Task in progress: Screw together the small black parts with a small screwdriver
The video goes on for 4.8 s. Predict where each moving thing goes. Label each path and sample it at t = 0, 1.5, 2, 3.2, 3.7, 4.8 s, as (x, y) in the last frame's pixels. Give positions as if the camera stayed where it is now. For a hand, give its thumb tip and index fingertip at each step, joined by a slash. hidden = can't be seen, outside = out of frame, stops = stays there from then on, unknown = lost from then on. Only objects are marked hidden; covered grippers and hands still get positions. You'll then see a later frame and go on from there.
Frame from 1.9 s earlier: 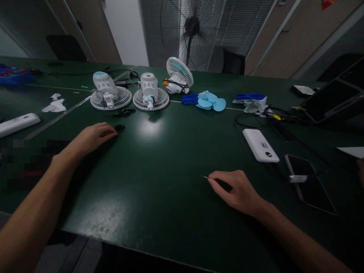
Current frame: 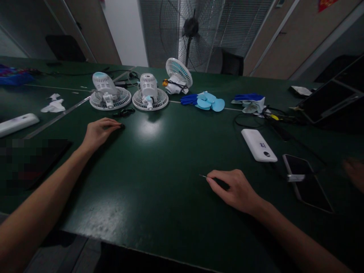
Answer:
small black plastic part: (121, 127) (120, 125) (164, 151) (196, 182) (190, 178) (109, 132)
left hand: (120, 128)/(121, 126) (119, 128)/(122, 123) (162, 154)/(166, 143) (195, 188)/(205, 172) (184, 182)/(196, 176) (110, 137)/(103, 135)

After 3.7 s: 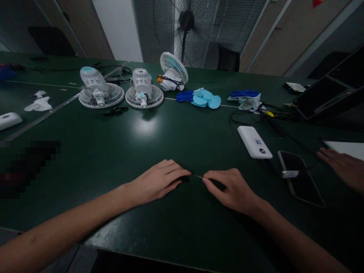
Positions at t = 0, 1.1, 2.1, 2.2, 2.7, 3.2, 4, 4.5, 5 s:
small black plastic part: (186, 178) (101, 132) (126, 132) (128, 133) (131, 141) stops
small black screwdriver: (213, 182) (213, 183) (212, 182) (212, 183) (213, 183) (214, 182) (215, 171) stops
left hand: (180, 183)/(192, 176) (101, 137)/(94, 135) (118, 142)/(130, 135) (119, 144)/(132, 137) (127, 148)/(130, 143) (128, 146)/(133, 143) (123, 144)/(128, 140) (121, 140)/(124, 136) (126, 146)/(132, 140)
right hand: (206, 182)/(204, 185) (204, 183)/(202, 186) (204, 183)/(203, 186) (204, 183)/(203, 186) (204, 184)/(203, 186) (208, 178)/(206, 179) (209, 170)/(202, 167) (219, 168)/(213, 144) (219, 170)/(209, 148)

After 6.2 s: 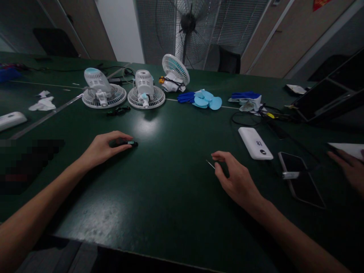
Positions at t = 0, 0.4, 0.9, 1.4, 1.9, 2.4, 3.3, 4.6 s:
small black plastic part: (132, 143) (144, 150) (184, 179) (185, 180) (187, 182) (187, 181) (195, 175) (118, 134)
small black screwdriver: (215, 168) (216, 173) (209, 186) (207, 188) (208, 186) (208, 186) (220, 170) (218, 171)
left hand: (130, 147)/(132, 140) (142, 153)/(144, 148) (184, 184)/(187, 178) (186, 185)/(189, 180) (186, 186)/(188, 182) (185, 186)/(188, 181) (192, 179)/(199, 176) (106, 135)/(111, 127)
right hand: (217, 166)/(213, 156) (214, 175)/(213, 171) (206, 185)/(202, 184) (203, 187)/(199, 185) (203, 185)/(199, 185) (202, 184)/(198, 184) (213, 168)/(211, 169) (211, 170)/(209, 170)

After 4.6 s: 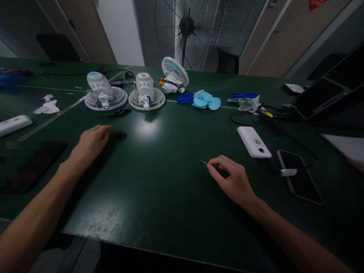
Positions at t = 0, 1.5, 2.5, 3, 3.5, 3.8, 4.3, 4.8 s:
small black plastic part: (120, 135) (122, 132) (122, 134) (122, 135) (166, 160) (191, 177) stops
small black screwdriver: (217, 169) (217, 169) (217, 170) (217, 170) (213, 176) (212, 181) (212, 182) (215, 177)
left hand: (109, 136)/(113, 128) (122, 133)/(121, 126) (124, 136)/(122, 130) (126, 138)/(122, 131) (168, 164)/(169, 162) (194, 183)/(194, 177) stops
right hand: (211, 168)/(209, 168) (211, 168)/(208, 168) (211, 168)/(208, 168) (211, 169)/(208, 169) (207, 175)/(203, 175) (207, 180)/(204, 180) (207, 182)/(203, 182) (209, 176)/(205, 176)

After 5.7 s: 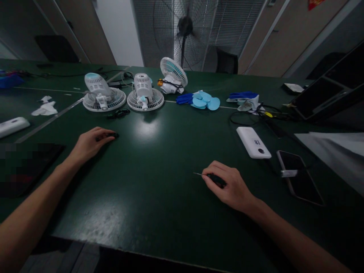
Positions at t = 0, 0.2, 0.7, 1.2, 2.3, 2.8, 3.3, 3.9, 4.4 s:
small black plastic part: (113, 135) (113, 136) (112, 136) (112, 135) (153, 157) (190, 182) (190, 182) (178, 176) (114, 136)
left hand: (116, 139)/(114, 134) (114, 141)/(112, 131) (100, 136)/(102, 131) (109, 137)/(111, 133) (156, 160)/(159, 150) (192, 188)/(199, 172) (192, 188)/(199, 171) (179, 182)/(189, 169) (118, 140)/(115, 133)
right hand: (206, 178)/(202, 178) (206, 178)/(202, 178) (206, 178)/(203, 179) (206, 179)/(202, 179) (205, 180)/(201, 179) (208, 187)/(206, 186) (206, 182)/(203, 183) (207, 180)/(204, 180) (206, 180)/(203, 180)

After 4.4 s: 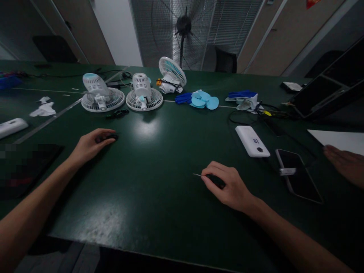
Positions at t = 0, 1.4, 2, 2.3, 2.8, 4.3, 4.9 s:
small black plastic part: (113, 136) (113, 137) (114, 136) (116, 136) (180, 177) (188, 182) (184, 180)
small black screwdriver: (212, 179) (211, 180) (210, 179) (210, 179) (209, 182) (208, 182) (202, 186)
left hand: (117, 141)/(114, 133) (114, 139)/(110, 135) (114, 137)/(111, 136) (117, 137)/(114, 135) (180, 179)/(181, 175) (187, 185)/(192, 179) (184, 186)/(186, 181)
right hand: (205, 179)/(202, 179) (205, 180)/(201, 180) (204, 180)/(201, 180) (204, 180)/(201, 180) (204, 182)/(201, 182) (202, 182)/(199, 183) (197, 184)/(194, 184)

